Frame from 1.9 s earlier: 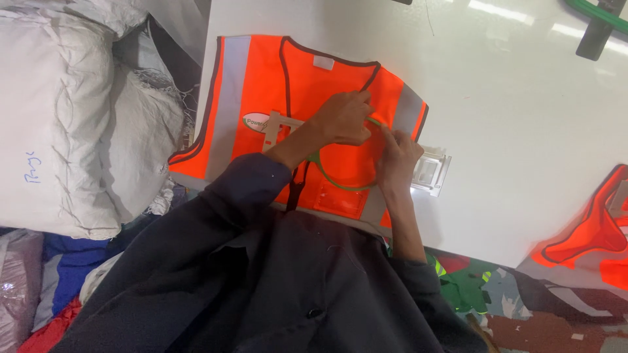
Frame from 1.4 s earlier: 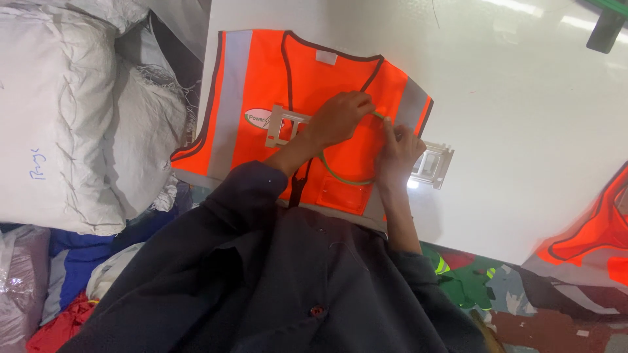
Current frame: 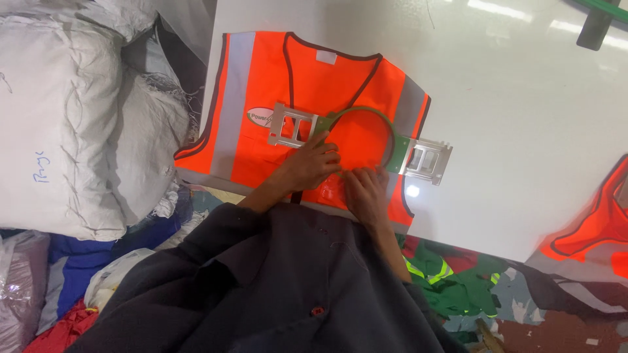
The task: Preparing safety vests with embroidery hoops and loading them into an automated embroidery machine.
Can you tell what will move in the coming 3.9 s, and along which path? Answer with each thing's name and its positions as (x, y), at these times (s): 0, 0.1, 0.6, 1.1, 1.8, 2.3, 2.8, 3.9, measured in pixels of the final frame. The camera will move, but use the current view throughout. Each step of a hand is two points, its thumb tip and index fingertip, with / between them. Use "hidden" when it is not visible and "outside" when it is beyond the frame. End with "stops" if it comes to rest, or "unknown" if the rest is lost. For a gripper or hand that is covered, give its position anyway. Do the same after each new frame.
green embroidery hoop with metal brackets: (358, 142) (358, 141) (358, 146) (357, 168) stops
left hand: (332, 173)/(338, 170) (328, 170)/(336, 171) (333, 179)/(342, 144) (276, 189)/(254, 147) (264, 213)/(251, 174) (260, 210)/(249, 184) (263, 223)/(256, 191) (334, 159)/(347, 131)
right hand: (346, 182)/(344, 173) (347, 181)/(344, 173) (355, 179)/(369, 163) (347, 226)/(375, 205) (373, 238)/(372, 219) (381, 241)/(376, 227) (379, 266)/(385, 245) (387, 167)/(385, 145)

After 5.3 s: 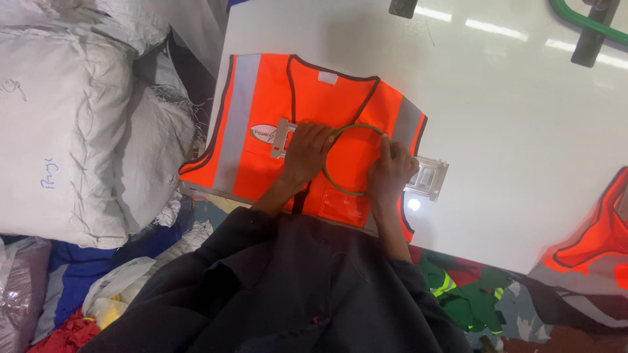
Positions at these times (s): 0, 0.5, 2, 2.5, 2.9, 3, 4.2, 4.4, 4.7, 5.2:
orange safety vest: (309, 149) (309, 149) (309, 149) (309, 149) (309, 149) (309, 149) (309, 149) (330, 160) (330, 160) (327, 166)
green embroidery hoop with metal brackets: (358, 160) (364, 153) (363, 155) (363, 158) (364, 157) (363, 157) (372, 173) (379, 169) (379, 169) (378, 177)
left hand: (332, 139)/(332, 129) (359, 143)/(346, 119) (363, 143)/(348, 121) (357, 142)/(347, 121) (354, 141)/(348, 122) (356, 141)/(349, 121) (350, 153)/(350, 148) (349, 151)/(347, 136) (352, 152)/(348, 139) (372, 162)/(372, 153)
right hand: (386, 158)/(384, 136) (365, 149)/(392, 131) (369, 149)/(391, 133) (369, 152)/(389, 137) (387, 157)/(392, 133) (385, 158)/(389, 134) (411, 167)/(422, 157) (412, 170)/(424, 159) (411, 168)/(420, 157) (413, 173)/(418, 163)

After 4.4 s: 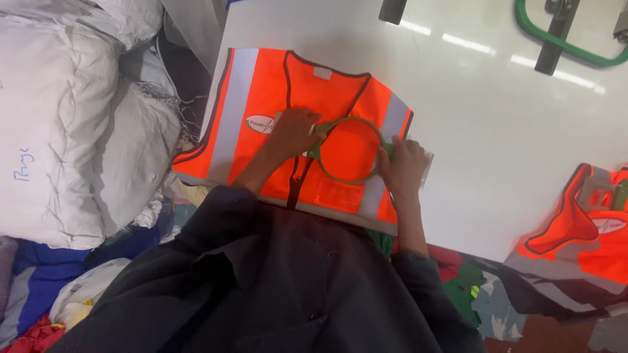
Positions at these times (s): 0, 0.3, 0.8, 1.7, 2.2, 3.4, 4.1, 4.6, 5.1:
orange safety vest: (302, 140) (302, 142) (299, 145) (301, 147) (295, 134) (314, 137) (401, 163) stops
green embroidery hoop with metal brackets: (349, 150) (350, 152) (349, 158) (356, 138) stops
orange safety vest with clamped hoop: (599, 235) (599, 235) (599, 235) (599, 235) (599, 235) (599, 235) (593, 257) (567, 239) (557, 258)
left hand: (321, 132)/(319, 118) (324, 135)/(320, 123) (342, 140)/(343, 134) (342, 122)/(336, 103) (324, 188)/(332, 177) (264, 134)/(235, 103) unknown
right hand: (381, 150)/(392, 140) (380, 149)/(388, 138) (381, 152)/(386, 144) (382, 140)/(391, 129) (339, 191)/(344, 184) (354, 190)/(384, 177) (493, 236)/(514, 239) (618, 248)/outside (587, 256)/(618, 265)

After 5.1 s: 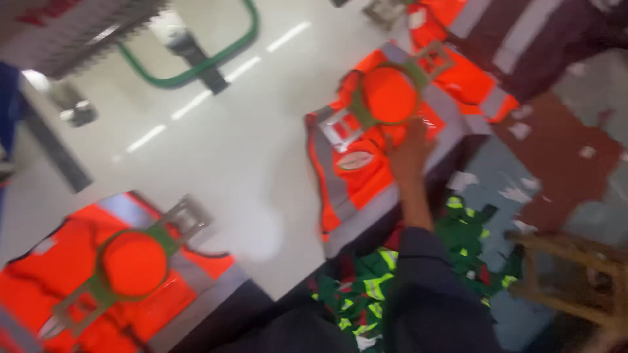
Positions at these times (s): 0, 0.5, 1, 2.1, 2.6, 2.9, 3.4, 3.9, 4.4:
orange safety vest: (103, 289) (55, 296) (44, 298) (85, 278) (75, 278) (81, 280) (90, 279) (86, 277) (67, 291)
green embroidery hoop with metal brackets: (132, 265) (132, 265) (132, 265) (133, 230) (129, 241) (130, 245) (138, 238) (131, 231) (113, 248)
orange safety vest with clamped hoop: (388, 147) (363, 140) stops
left hand: (58, 264)/(21, 257) (153, 292)/(129, 283) (132, 295)/(110, 283) (69, 242)/(82, 235) (61, 263)/(83, 246) (58, 265)/(79, 247) (74, 260)/(96, 241) (55, 263)/(78, 243) (31, 280)/(55, 259)
right hand: (388, 135)/(413, 119) (171, 292)/(158, 273) (142, 289)/(123, 271) (112, 218)/(110, 211) (107, 221)/(100, 215) (110, 220)/(99, 215) (73, 301)/(71, 267) (98, 286)/(84, 259) (79, 314)/(55, 290)

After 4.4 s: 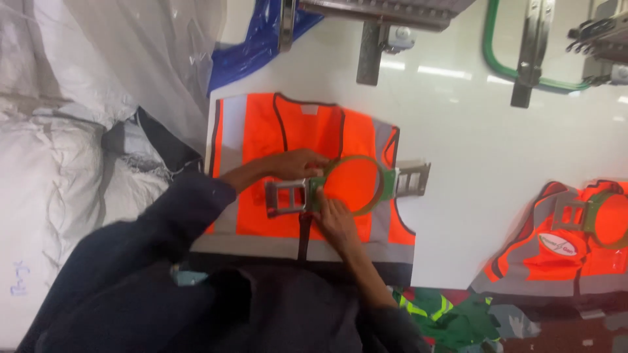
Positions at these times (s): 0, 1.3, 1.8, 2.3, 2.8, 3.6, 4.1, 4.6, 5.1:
orange safety vest: (306, 191) (290, 208) (299, 211) (295, 211) (298, 225) (308, 204) (304, 191) (299, 198) (301, 174)
green embroidery hoop with metal brackets: (351, 185) (329, 263) (330, 262) (349, 256) (351, 275) (354, 251) (492, 166) (480, 166) (480, 166)
left hand: (323, 171)/(337, 167) (316, 264)/(326, 257) (316, 258)/(316, 260) (318, 240)/(318, 230) (313, 241)/(310, 241) (293, 193)/(315, 155) (284, 173)/(287, 151) (283, 169)/(281, 161) (298, 65)/(293, 65)
right hand: (309, 215)/(321, 188) (337, 273)/(334, 257) (333, 259)/(334, 258) (341, 250)/(336, 244) (338, 258)/(335, 259) (373, 269)/(372, 245) (510, 173)/(509, 171) (418, 156)/(428, 155) (390, 169)/(390, 153)

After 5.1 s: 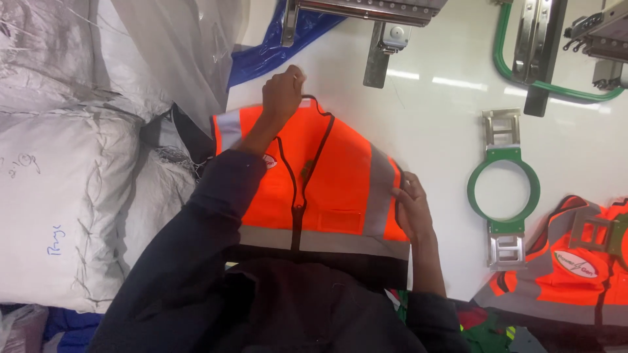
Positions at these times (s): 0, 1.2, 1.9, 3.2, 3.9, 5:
orange safety vest: (302, 188) (293, 191) (286, 184) stops
left hand: (305, 81)/(301, 81) (332, 116)/(327, 112) (301, 160)/(299, 156) (313, 191)/(298, 162) (313, 198)/(292, 165) (320, 200)/(299, 164)
right hand: (392, 188)/(394, 172) (390, 138)/(398, 131) (315, 213)/(342, 182) (326, 204)/(363, 184) stops

